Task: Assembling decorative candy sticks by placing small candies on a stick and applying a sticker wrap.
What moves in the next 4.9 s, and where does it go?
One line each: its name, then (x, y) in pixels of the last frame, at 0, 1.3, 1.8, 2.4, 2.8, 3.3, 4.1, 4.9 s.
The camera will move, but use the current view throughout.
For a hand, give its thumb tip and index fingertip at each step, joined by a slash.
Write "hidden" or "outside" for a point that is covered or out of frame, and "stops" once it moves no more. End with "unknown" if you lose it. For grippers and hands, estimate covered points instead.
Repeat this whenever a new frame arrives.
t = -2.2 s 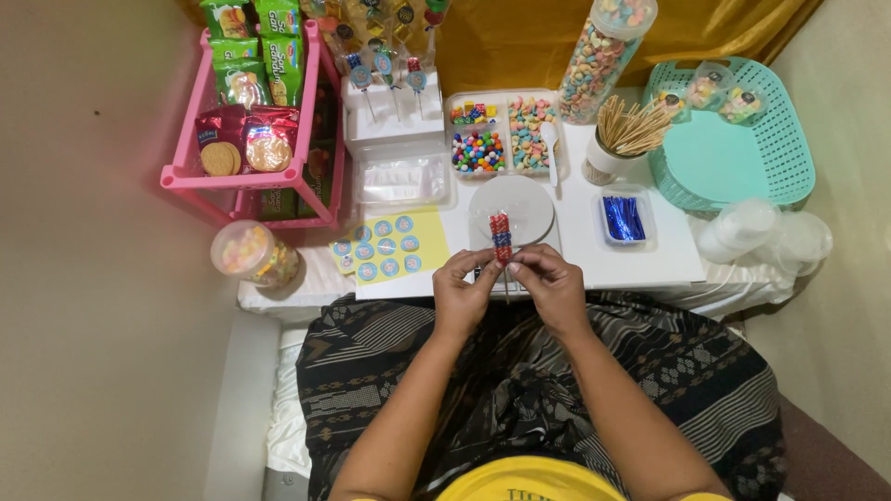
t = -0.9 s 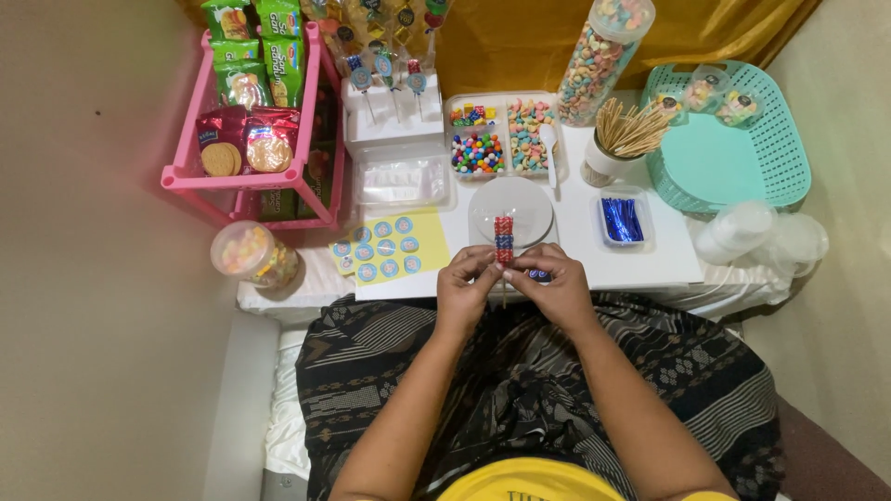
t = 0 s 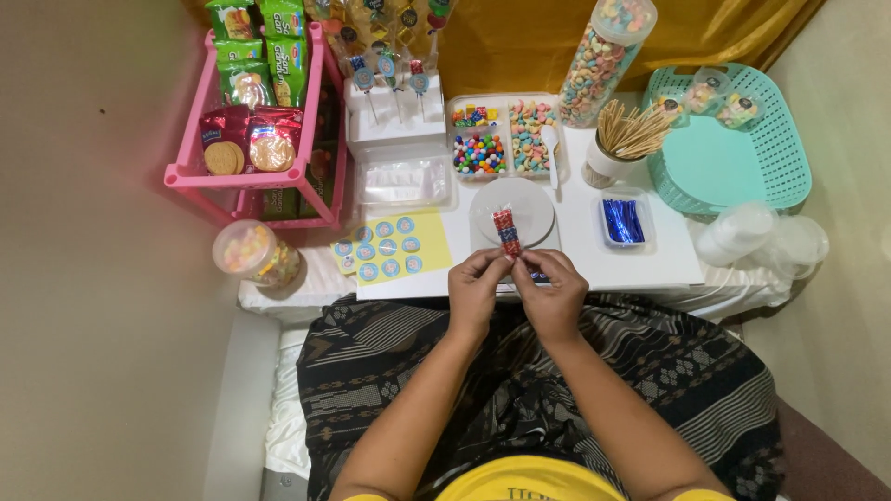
left hand: (512, 259)/(516, 256) (502, 261)/(498, 261) (501, 267)/(501, 264) (507, 261)/(502, 253) (496, 257)/(492, 249) (486, 257)/(487, 247) (497, 262)/(495, 252) (505, 274)/(506, 274)
right hand: (517, 259)/(520, 254) (509, 262)/(513, 256) (510, 266)/(512, 259) (509, 263)/(508, 254) (507, 265)/(499, 251) (502, 266)/(490, 253) (496, 261)/(502, 251) (507, 268)/(512, 255)

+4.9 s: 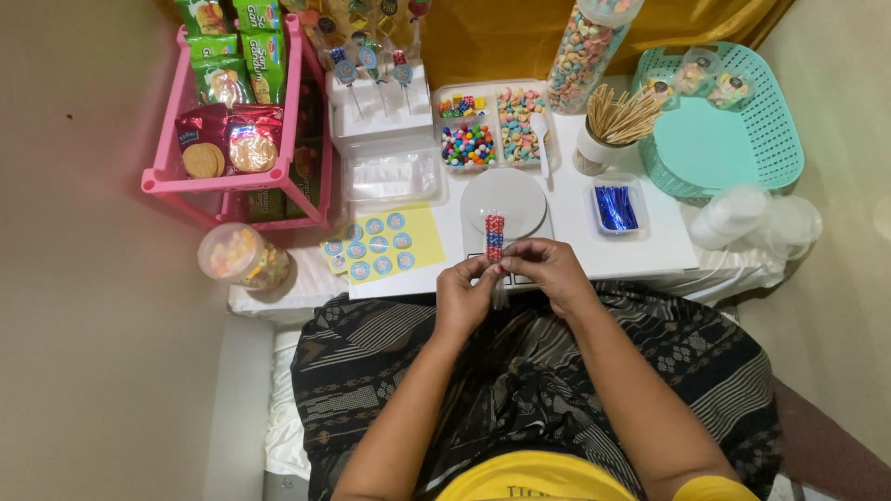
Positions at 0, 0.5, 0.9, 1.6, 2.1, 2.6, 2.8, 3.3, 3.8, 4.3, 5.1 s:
blue metallic twist tie: hidden hidden hidden hidden hidden hidden hidden hidden (628, 199) (622, 186) (520, 229)
right hand: (500, 264)/(505, 251) (615, 207)/(613, 201) (611, 205)/(609, 204) (627, 204)/(618, 190) (611, 208)/(608, 208) (624, 202)/(618, 193) (624, 207)/(618, 196) (628, 206)/(621, 190) (618, 203)/(628, 172) (632, 206)/(614, 195) (534, 235)/(527, 221)

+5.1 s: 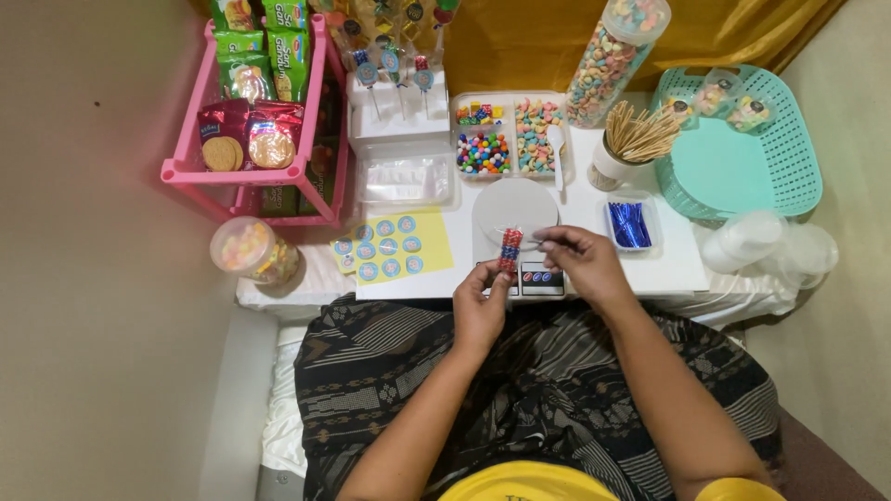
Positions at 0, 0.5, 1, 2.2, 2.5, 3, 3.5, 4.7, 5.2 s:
red and blue candy stick in clear wrapper: (510, 253) (518, 251) (511, 244) (516, 241) (521, 242) (521, 239) (512, 236) (515, 241) (517, 244)
blue metallic twist tie: (535, 242) (528, 259) (522, 276) hidden hidden hidden hidden (510, 270) (509, 273)
left hand: (506, 276)/(512, 268) (517, 279)/(490, 247) (508, 271)/(502, 266) (510, 270)/(504, 264) (504, 277)/(507, 268) (507, 272)/(504, 264) (501, 268)/(500, 259) (511, 271)/(506, 263) (508, 278)/(504, 272)
right hand: (549, 249)/(542, 234) (515, 267)/(518, 249) (528, 267)/(527, 257) (525, 272)/(515, 273) (505, 283)/(500, 282) (508, 277)/(500, 270) (507, 274)/(498, 271) (513, 269)/(525, 291) (515, 271)/(531, 292)

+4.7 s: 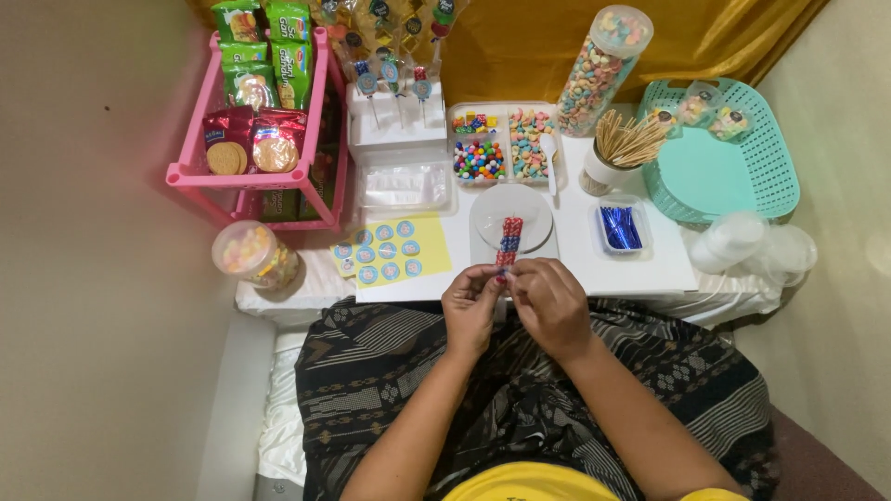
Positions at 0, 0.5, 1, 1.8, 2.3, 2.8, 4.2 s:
right hand: (507, 270)/(519, 292) (509, 273)/(524, 293) (510, 283)/(540, 267) (510, 273)/(517, 290) (513, 277)/(517, 290) (514, 282)/(521, 300) (524, 288)/(524, 284)

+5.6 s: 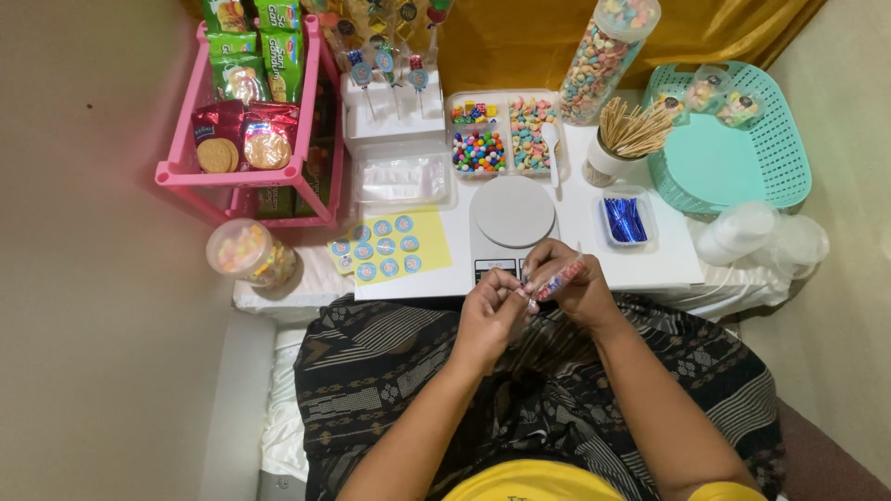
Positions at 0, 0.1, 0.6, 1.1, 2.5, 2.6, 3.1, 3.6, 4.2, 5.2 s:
red and blue candy stick in clear wrapper: (555, 283) (546, 278) (525, 266) (526, 264) (506, 256) (507, 257) (513, 252) (512, 254) (505, 253) (505, 272)
left hand: (523, 292)/(521, 293) (521, 291)/(518, 289) (517, 288)/(514, 283) (517, 290)/(508, 287) (498, 282)/(497, 278) (499, 283)/(496, 278) (502, 278)/(501, 272) (497, 276)/(498, 274) (493, 277)/(492, 276) (501, 269)/(493, 254)
right hand: (528, 287)/(537, 289) (525, 283)/(530, 284) (523, 289)/(525, 291) (517, 289)/(521, 285) (515, 270)/(516, 286) (516, 269)/(519, 288) (511, 280)/(514, 279) (509, 275)/(510, 277) (511, 270)/(509, 243) (508, 278)/(511, 256)

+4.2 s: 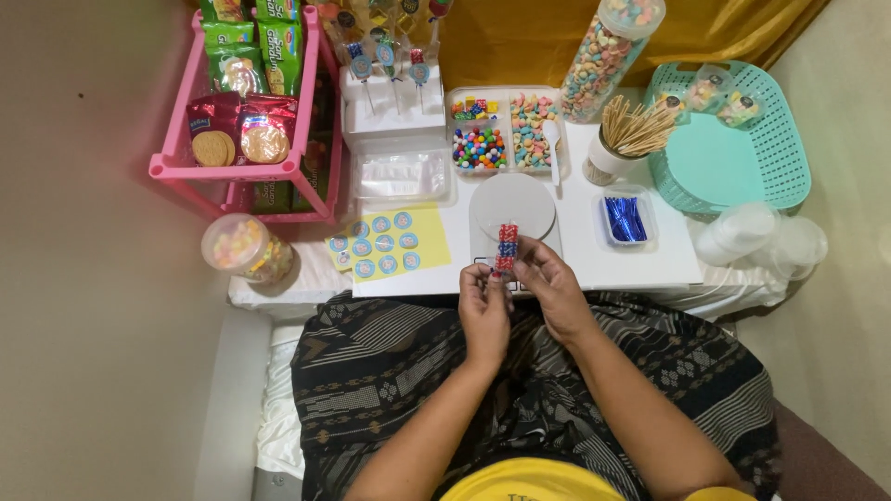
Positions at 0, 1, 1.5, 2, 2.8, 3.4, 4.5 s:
red and blue candy stick in clear wrapper: (507, 249) (507, 269) (518, 286) (516, 284) (532, 266) (524, 260) (507, 245)
left hand: (494, 273)/(493, 272) (503, 266)/(496, 250) (505, 274)/(504, 260) (503, 267)/(503, 258) (511, 289)/(512, 287) (511, 287)/(511, 283) (495, 267)/(498, 266)
right hand: (513, 267)/(510, 240) (509, 275)/(513, 252) (527, 254)/(529, 248) (536, 255)/(535, 246) (539, 247)/(550, 224) (544, 243)/(551, 219) (510, 272)/(512, 270)

